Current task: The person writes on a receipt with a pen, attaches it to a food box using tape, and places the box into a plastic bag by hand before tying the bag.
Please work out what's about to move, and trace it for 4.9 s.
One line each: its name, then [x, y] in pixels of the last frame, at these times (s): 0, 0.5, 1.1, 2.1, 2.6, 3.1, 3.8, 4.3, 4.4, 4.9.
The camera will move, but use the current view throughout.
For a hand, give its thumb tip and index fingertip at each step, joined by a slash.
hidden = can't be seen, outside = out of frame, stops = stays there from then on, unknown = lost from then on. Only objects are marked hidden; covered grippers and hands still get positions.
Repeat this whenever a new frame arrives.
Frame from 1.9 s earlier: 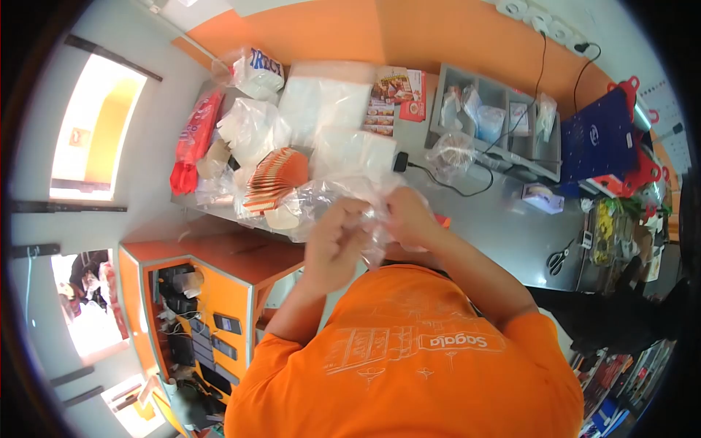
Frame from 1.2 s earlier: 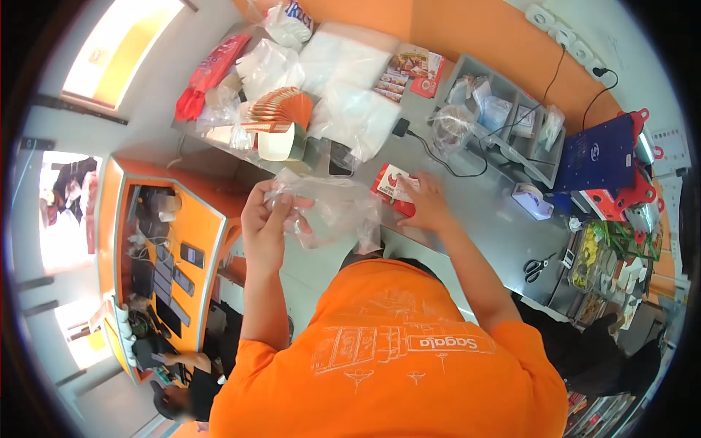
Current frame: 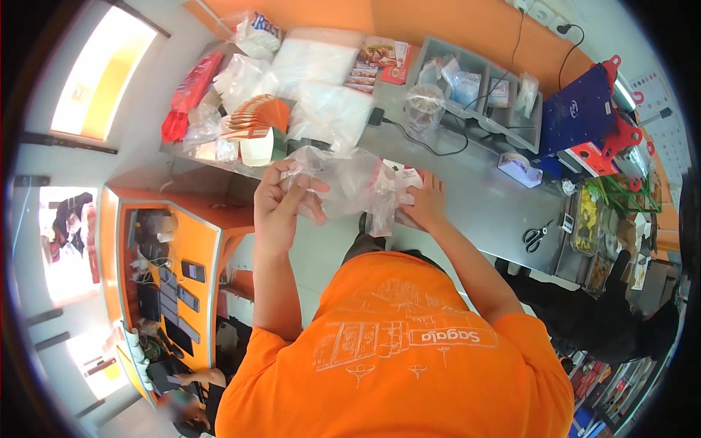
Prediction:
clear plastic bag: [345, 184] [323, 185] [402, 163] [410, 152] [404, 144] [392, 152] [392, 119] [394, 140] [393, 145] [395, 155]
red food box with receipt: [399, 184] [429, 197] [409, 165] [393, 114] stops
left hand: [303, 182]/[304, 157] [347, 190]/[350, 160] [402, 219]/[405, 198] [374, 197]/[398, 188] [335, 135]/[365, 132] [345, 146]/[369, 140] [381, 144]/[407, 130] [400, 164]/[415, 146] [404, 169]/[418, 151] [365, 156]/[374, 148]
right hand: [403, 204]/[410, 192] [443, 215]/[452, 193] [429, 178]/[415, 182] [420, 182]/[445, 172] [472, 178]/[476, 180] [445, 181]/[457, 169] [403, 158]/[409, 132] [396, 152]/[397, 135] [408, 158]/[410, 138] [384, 172]/[385, 173]

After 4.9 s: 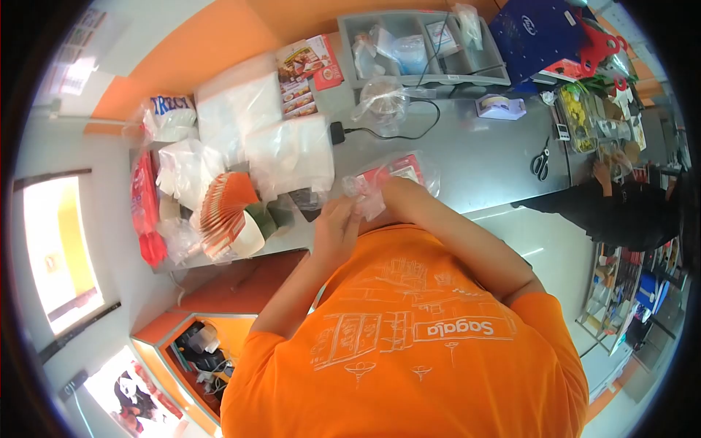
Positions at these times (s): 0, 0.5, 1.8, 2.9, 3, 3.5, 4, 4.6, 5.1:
clear plastic bag: [389, 183] [383, 198] [397, 183] [396, 185] [397, 185] [398, 191] [399, 187] [386, 194] [388, 196]
red food box with receipt: [391, 177] [366, 193] [393, 180] [389, 182] [391, 183] [403, 213] [405, 189] [391, 187] [366, 193]
left hand: [365, 210]/[369, 198] [358, 247]/[366, 238] [388, 215]/[386, 199] [396, 216]/[392, 185] [398, 213]/[390, 183] [400, 198]/[394, 172] [394, 196]/[389, 178] [380, 210]/[376, 192] [413, 209]/[406, 191]
right hand: [384, 200]/[385, 199] [390, 201]/[393, 185] [393, 186]/[386, 167] [433, 200]/[438, 173] [446, 184]/[454, 162] [393, 174]/[391, 165] [407, 207]/[407, 161] [374, 200]/[371, 184] [375, 185]/[378, 160]

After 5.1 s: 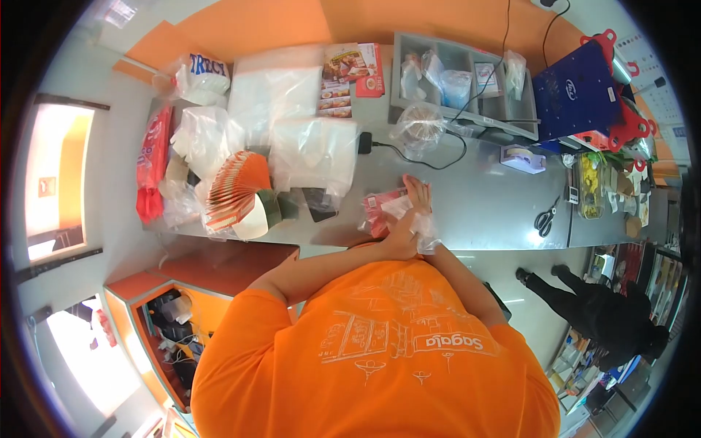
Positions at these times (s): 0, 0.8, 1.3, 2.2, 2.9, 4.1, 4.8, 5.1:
clear plastic bag: [400, 217] [398, 211] [400, 205] [410, 229] [413, 233] [506, 231] [464, 213] [454, 204]
red food box with receipt: [389, 211] [386, 205] [391, 199] [383, 224] [387, 222] hidden [461, 229] [451, 214]
left hand: [418, 235]/[416, 217] [415, 227]/[410, 209] [367, 234]/[366, 221] [365, 189]/[395, 187] [365, 201]/[412, 197] [489, 239]/[491, 227] [458, 223]/[457, 216] [446, 212]/[445, 206]
right hand: [392, 204]/[402, 181] [385, 202]/[396, 175] [397, 188]/[400, 172] [415, 212]/[400, 194] [404, 212]/[402, 184] [494, 236]/[490, 218] [515, 109]/[513, 110] [514, 118]/[515, 119]

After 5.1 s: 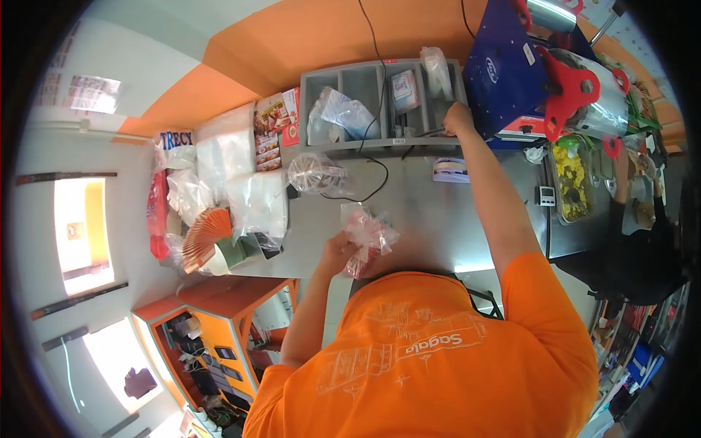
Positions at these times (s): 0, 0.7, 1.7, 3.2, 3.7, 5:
clear plastic bag: [367, 238] [340, 254] [325, 262] [321, 247] [324, 247] [312, 246]
red food box with receipt: [364, 247] [331, 247] [320, 246] [315, 265] stops
thin white cable tie: hidden [413, 190] [338, 246] [327, 253] [332, 253] [328, 249]
left hand: [357, 246]/[357, 240] [331, 253]/[332, 249] [324, 260]/[326, 255] [332, 241]/[334, 236] [331, 242]/[334, 237] [319, 245]/[321, 232]
right hand: [444, 124]/[446, 125] [413, 209]/[409, 206] [344, 259]/[339, 251] [325, 260]/[327, 258] [327, 257]/[329, 256] [337, 260]/[338, 254]

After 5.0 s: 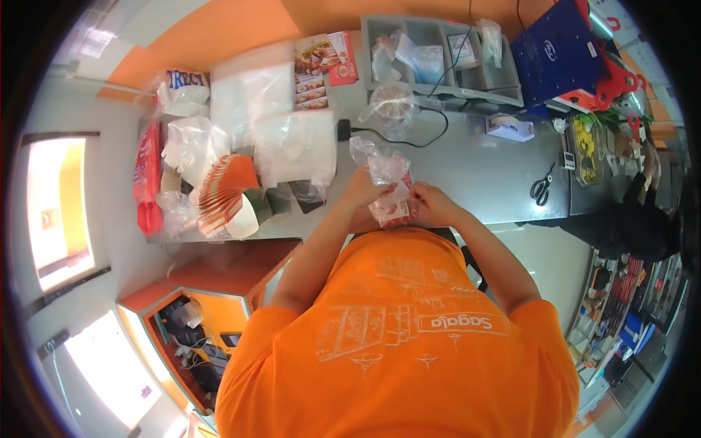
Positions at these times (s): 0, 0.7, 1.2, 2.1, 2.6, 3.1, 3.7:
clear plastic bag: [388, 186] [381, 189] [413, 184] [410, 195] [452, 210] [452, 210] hidden
red food box with receipt: [394, 204] [399, 213] [413, 209] [401, 200] [450, 214] [450, 214] hidden
left hand: [392, 187]/[390, 173] [390, 186]/[382, 181] [403, 180]/[399, 176] [370, 226]/[373, 205] [508, 261]/[503, 247] [541, 236]/[531, 231] [571, 201]/[566, 190]
right hand: [413, 203]/[412, 197] [394, 197]/[401, 193] [408, 202]/[402, 196] [463, 283]/[464, 283] [474, 312]/[471, 313] [546, 284]/[543, 284] [531, 323]/[526, 323]

